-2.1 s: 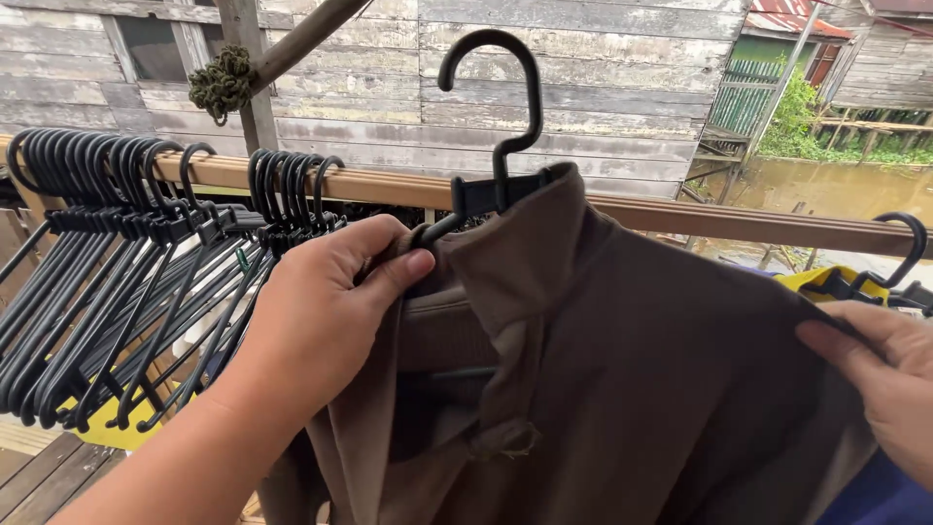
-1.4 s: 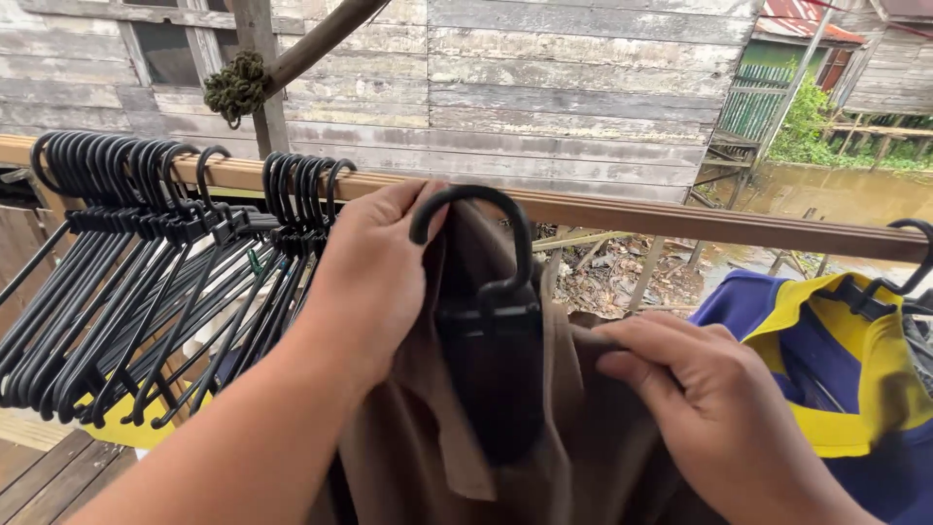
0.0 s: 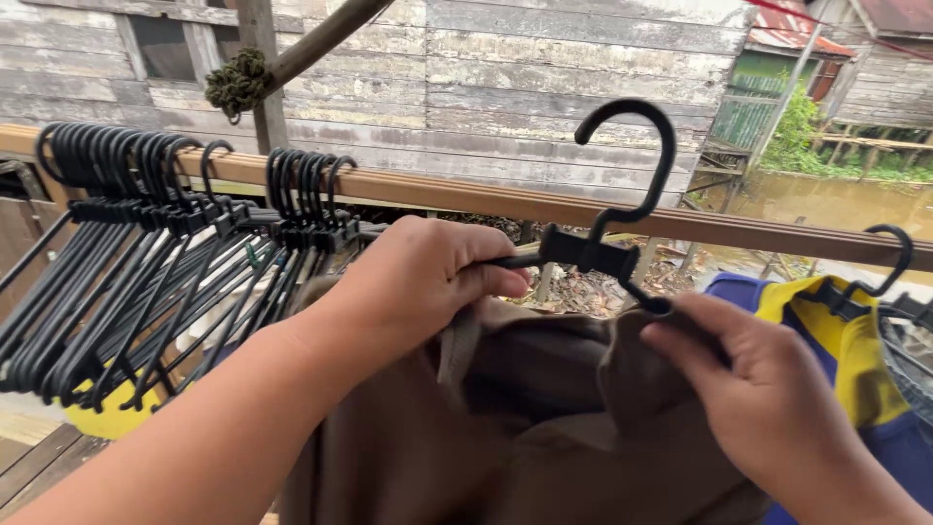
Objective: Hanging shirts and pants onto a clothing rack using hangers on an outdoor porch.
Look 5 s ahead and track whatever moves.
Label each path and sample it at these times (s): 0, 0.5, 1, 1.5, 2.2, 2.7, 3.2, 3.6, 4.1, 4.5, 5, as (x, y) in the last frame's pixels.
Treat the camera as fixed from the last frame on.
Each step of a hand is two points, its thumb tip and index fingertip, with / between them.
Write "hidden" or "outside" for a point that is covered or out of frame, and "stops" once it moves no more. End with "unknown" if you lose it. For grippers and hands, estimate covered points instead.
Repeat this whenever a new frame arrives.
brown collared shirt: (539, 430) (583, 430) (574, 414) (548, 404) (528, 407) (561, 418) (564, 407) (560, 398) (562, 404) (592, 404) (594, 405)
black plastic hanger: (589, 254) (594, 251) (627, 249) (569, 216) (556, 219) (594, 259) (602, 214) (612, 223) (585, 260) (597, 276) (702, 252)
left hand: (511, 276)/(516, 265) (499, 210)/(531, 212) (485, 243)/(495, 259) (481, 265)/(461, 247) (465, 251)/(448, 240) (500, 281)/(488, 269) (500, 260)/(485, 256) (478, 231)/(472, 231) (505, 216)/(509, 248) (503, 242)/(524, 243) (512, 269)/(478, 270)
right hand: (661, 350)/(661, 310) (675, 339)/(681, 310) (707, 344)/(695, 298) (729, 291)/(699, 285) (681, 374)/(684, 299) (682, 311)/(671, 288) (756, 287)/(750, 263) (750, 331)/(752, 319) (739, 342)/(730, 333) (755, 359)/(746, 353) (784, 371)/(781, 351)

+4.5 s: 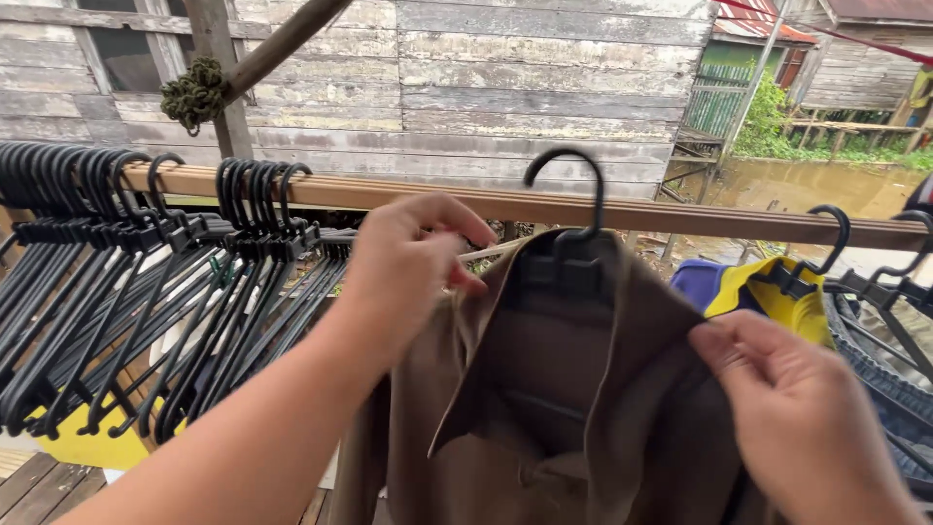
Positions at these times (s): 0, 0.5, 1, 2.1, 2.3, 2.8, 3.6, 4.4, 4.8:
brown collared shirt: (561, 401) (563, 401) (572, 407) (581, 400) (581, 380) (555, 378) (492, 356) (470, 437) (514, 330)
black plastic hanger: (563, 274) (655, 246) (619, 263) (560, 310) (552, 300) (550, 266) (499, 249) (485, 261) (502, 261)
blue polo shirt with yellow collar: (758, 303) (758, 303) (758, 303) (758, 303) (758, 303) (758, 303) (758, 303) (758, 303) (751, 404)
left hand: (465, 246)/(485, 246) (475, 272)/(443, 275) (452, 286)/(444, 305) (578, 344)/(577, 348) (606, 350)/(597, 341) (558, 268)/(576, 306) (536, 200)/(518, 151) (515, 294)/(475, 203) (517, 368)/(498, 294)
right hand: (714, 347)/(706, 341) (738, 358)/(737, 338) (745, 372)/(729, 353) (632, 394)/(645, 380) (584, 429)/(609, 386) (523, 460)/(525, 400) (502, 342)/(496, 355) (556, 430)/(571, 407) (780, 401)/(868, 339)

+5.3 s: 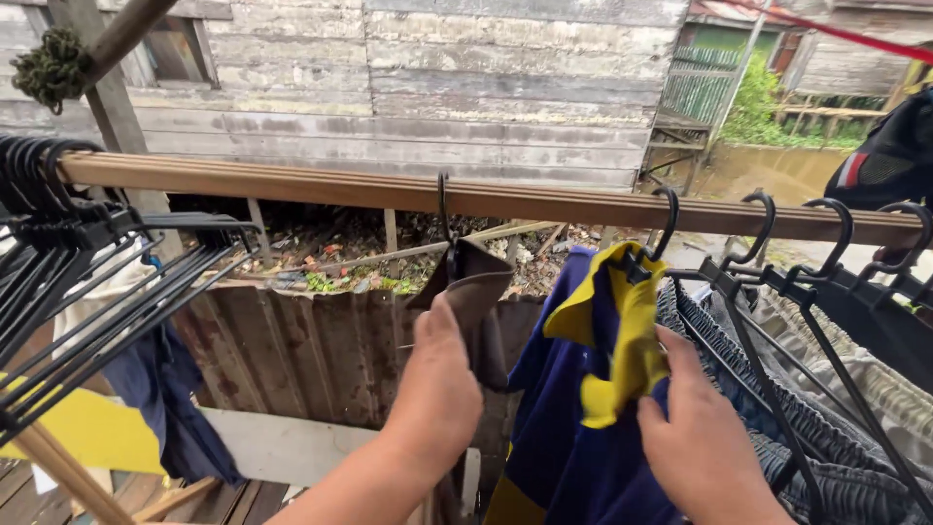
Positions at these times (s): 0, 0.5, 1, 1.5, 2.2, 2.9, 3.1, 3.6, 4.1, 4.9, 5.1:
brown collared shirt: (466, 328) (473, 358) (473, 358) (489, 323) (538, 366) stops
black plastic hanger: (452, 258) (479, 270) (479, 270) (507, 267) (531, 268) (557, 269) stops
blue polo shirt with yellow collar: (590, 386) (601, 327) (628, 350) (603, 378) (628, 397) (633, 321) (608, 361) (608, 361) (608, 361) (648, 295) (628, 313)
left hand: (450, 365)/(434, 294) (660, 423)/(667, 330) (645, 390)/(636, 294) (503, 401)/(487, 292) (594, 266)/(602, 169) (731, 428)/(782, 355) (804, 437)/(805, 372) (903, 432)/(849, 346) (838, 389)/(820, 302) (702, 335)/(681, 257) (677, 352)/(628, 266)
right hand: (634, 395)/(664, 328) (734, 370)/(761, 339) (740, 345)/(777, 306) (675, 409)/(681, 320) (752, 403)/(818, 357) (839, 450)/(824, 385) (863, 397)/(893, 366) (915, 388)/(898, 363) (843, 413)/(855, 339) (800, 396)/(821, 332) (747, 402)/(766, 323)

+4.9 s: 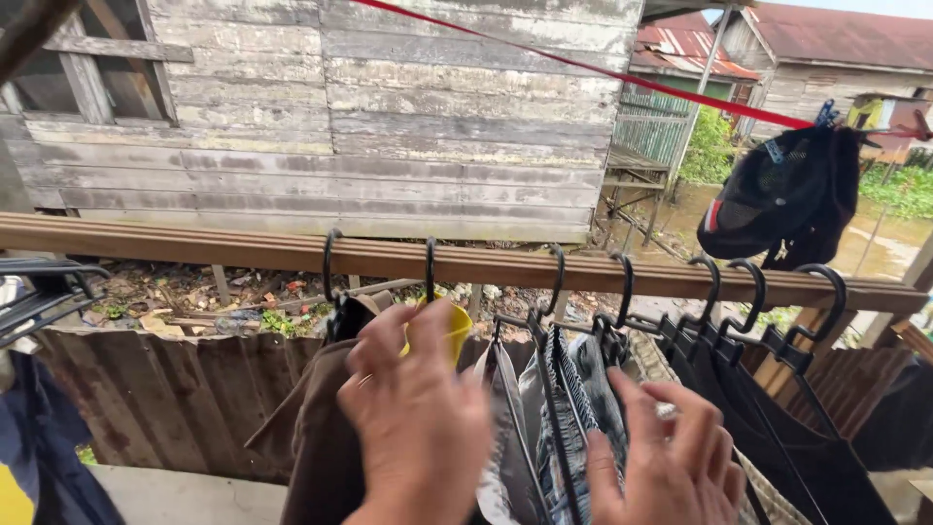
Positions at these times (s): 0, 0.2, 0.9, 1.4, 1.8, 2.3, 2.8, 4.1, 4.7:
brown collared shirt: (324, 423) (324, 423) (364, 370) (398, 359) (378, 357) (349, 446) (349, 446) hidden hidden
black plastic hanger: (338, 314) (338, 314) (336, 311) (383, 324) (378, 322) (371, 335) (371, 335) hidden hidden
blue polo shirt with yellow collar: (434, 343) (426, 361) (453, 411) stops
left hand: (472, 384)/(442, 305) (458, 402)/(417, 312) (353, 404)/(336, 313) (396, 407)/(390, 305) (394, 411)/(387, 303) (502, 467)/(494, 385) outside/(556, 473) outside outside
right hand: (595, 446)/(615, 378) (541, 454)/(564, 369) (620, 416)/(622, 371) (698, 413)/(706, 382) (697, 413)/(704, 382) (592, 494)/(624, 421) outside/(621, 506) outside outside

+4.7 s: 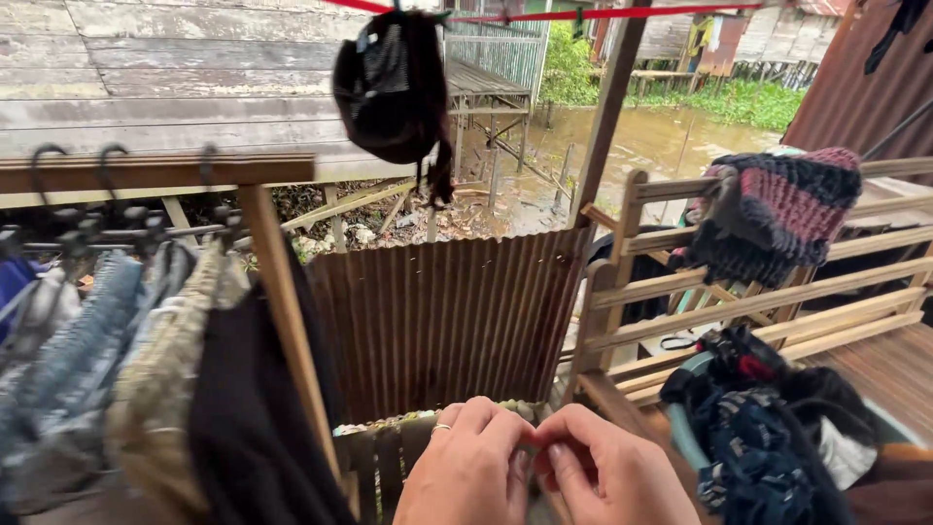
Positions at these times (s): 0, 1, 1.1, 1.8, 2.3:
black pants with white pocket lining: (787, 416) (787, 416) (787, 416) (787, 416) (811, 388)
left hand: (520, 459)/(528, 433) (715, 415)/(710, 415) (760, 407)/(754, 408) (833, 472)/(825, 473) (787, 389)/(813, 409)
right hand: (549, 447)/(539, 435) (739, 419)/(723, 408) (780, 404)/(770, 400) (794, 509)/(775, 511) (894, 368)/(873, 364)

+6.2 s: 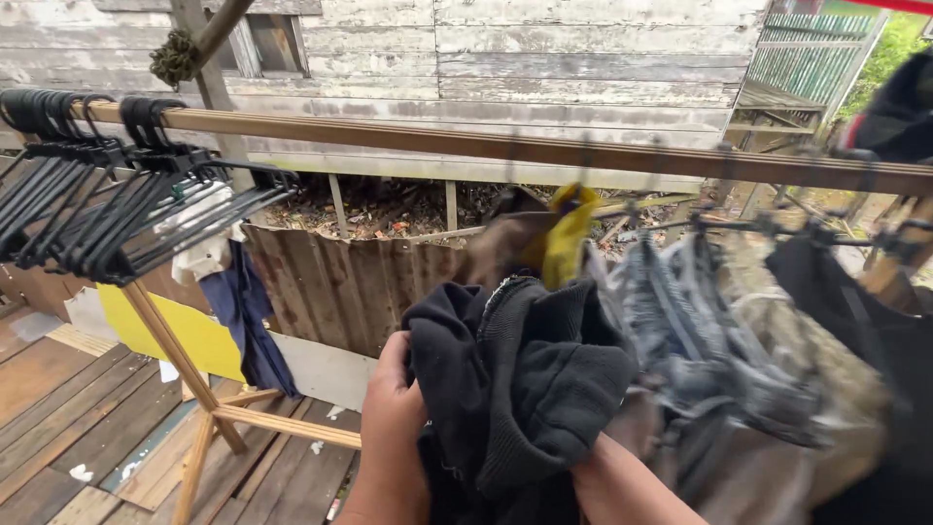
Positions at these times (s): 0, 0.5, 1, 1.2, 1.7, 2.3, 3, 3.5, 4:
black pants with white pocket lining: (510, 394) (369, 347) (342, 325) (323, 317) (268, 273) (288, 267) (323, 238) (304, 229) (298, 251)
left hand: (441, 354)/(431, 338) (287, 295)/(294, 278) (305, 261)/(337, 265) (283, 231)/(351, 282) (238, 186)/(269, 209) (260, 247)/(306, 250) (298, 233)/(309, 186) (253, 228)/(275, 196) (277, 224)/(304, 215)

